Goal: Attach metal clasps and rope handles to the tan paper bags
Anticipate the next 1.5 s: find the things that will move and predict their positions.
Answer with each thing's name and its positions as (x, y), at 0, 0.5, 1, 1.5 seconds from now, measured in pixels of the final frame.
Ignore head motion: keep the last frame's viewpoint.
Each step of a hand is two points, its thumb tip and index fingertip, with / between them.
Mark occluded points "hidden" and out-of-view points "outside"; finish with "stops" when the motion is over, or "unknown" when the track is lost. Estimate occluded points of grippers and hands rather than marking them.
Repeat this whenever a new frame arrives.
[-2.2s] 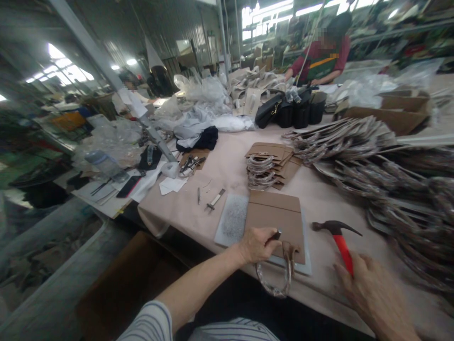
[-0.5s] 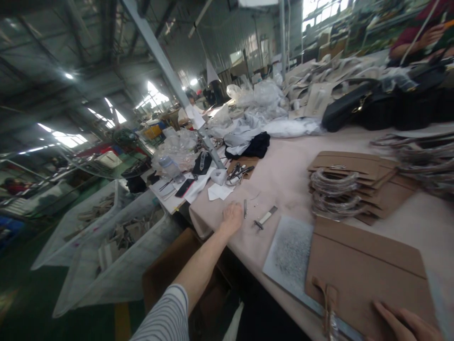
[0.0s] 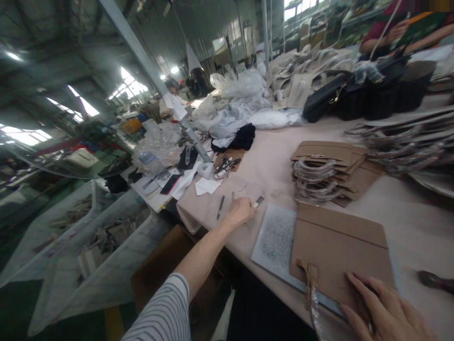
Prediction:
slim silver punch: (232, 200) (256, 213) (307, 240) (325, 263)
left hand: (253, 209)/(249, 208) (235, 204)/(233, 204) (317, 246)/(311, 244) (333, 271)/(336, 277)

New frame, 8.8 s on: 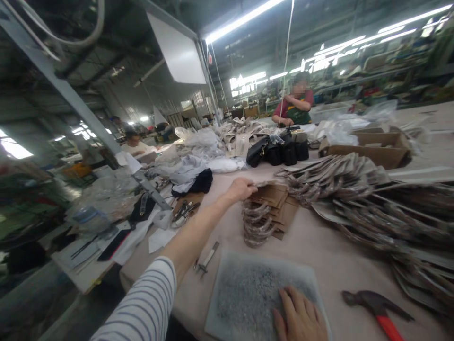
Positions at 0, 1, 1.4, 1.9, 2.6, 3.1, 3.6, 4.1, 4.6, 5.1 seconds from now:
tan bag with handle and metal clasp: (268, 194) (277, 288) (265, 277) (271, 281) (279, 287) stops
T-shaped metal punch: (207, 258) (207, 258) (207, 258) (207, 258) (210, 248) (209, 249) (239, 290) (235, 287) (238, 288) (240, 294)
right hand: (279, 307)/(278, 291) (285, 340)/(282, 309) unknown

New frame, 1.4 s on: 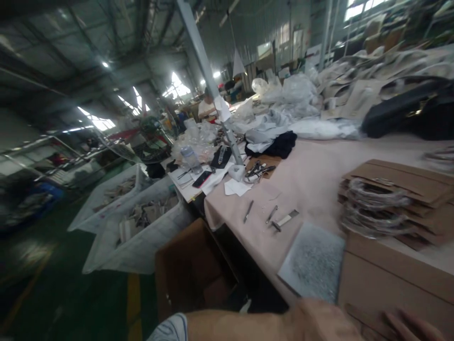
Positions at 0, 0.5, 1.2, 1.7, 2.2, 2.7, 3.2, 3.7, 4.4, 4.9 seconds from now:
tan bag with handle and metal clasp: (397, 289) (405, 299) (415, 312) (417, 313) (415, 312) (414, 307) (413, 307) (416, 311) stops
T-shaped metal punch: (284, 220) (284, 220) (290, 217) (297, 218) (343, 277) (338, 271) (345, 275) (349, 282) (352, 285) (352, 288)
left hand: (340, 322)/(334, 318) (247, 210)/(247, 211) (283, 229)/(280, 224) (301, 227)/(295, 225) (352, 297)/(350, 286) (353, 295)/(350, 291) (361, 299)/(355, 295) (361, 303)/(357, 297) (363, 307)/(361, 303) (362, 309)/(359, 307)

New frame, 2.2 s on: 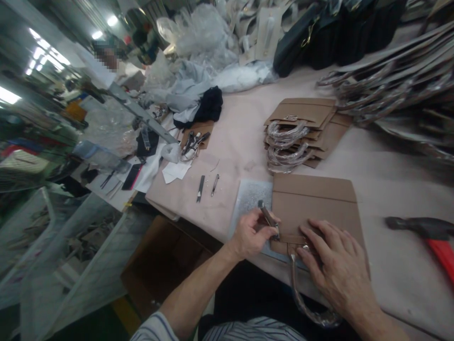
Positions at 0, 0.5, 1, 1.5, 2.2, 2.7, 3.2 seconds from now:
T-shaped metal punch: (268, 218) (264, 215) (268, 217) (271, 222) (274, 222) (274, 225) (279, 230)
left hand: (277, 229)/(276, 220) (277, 229)/(276, 225) (281, 230)/(279, 226) (282, 232)/(280, 227) (284, 234)/(283, 231) (283, 235)/(283, 234) (285, 240)/(285, 236)

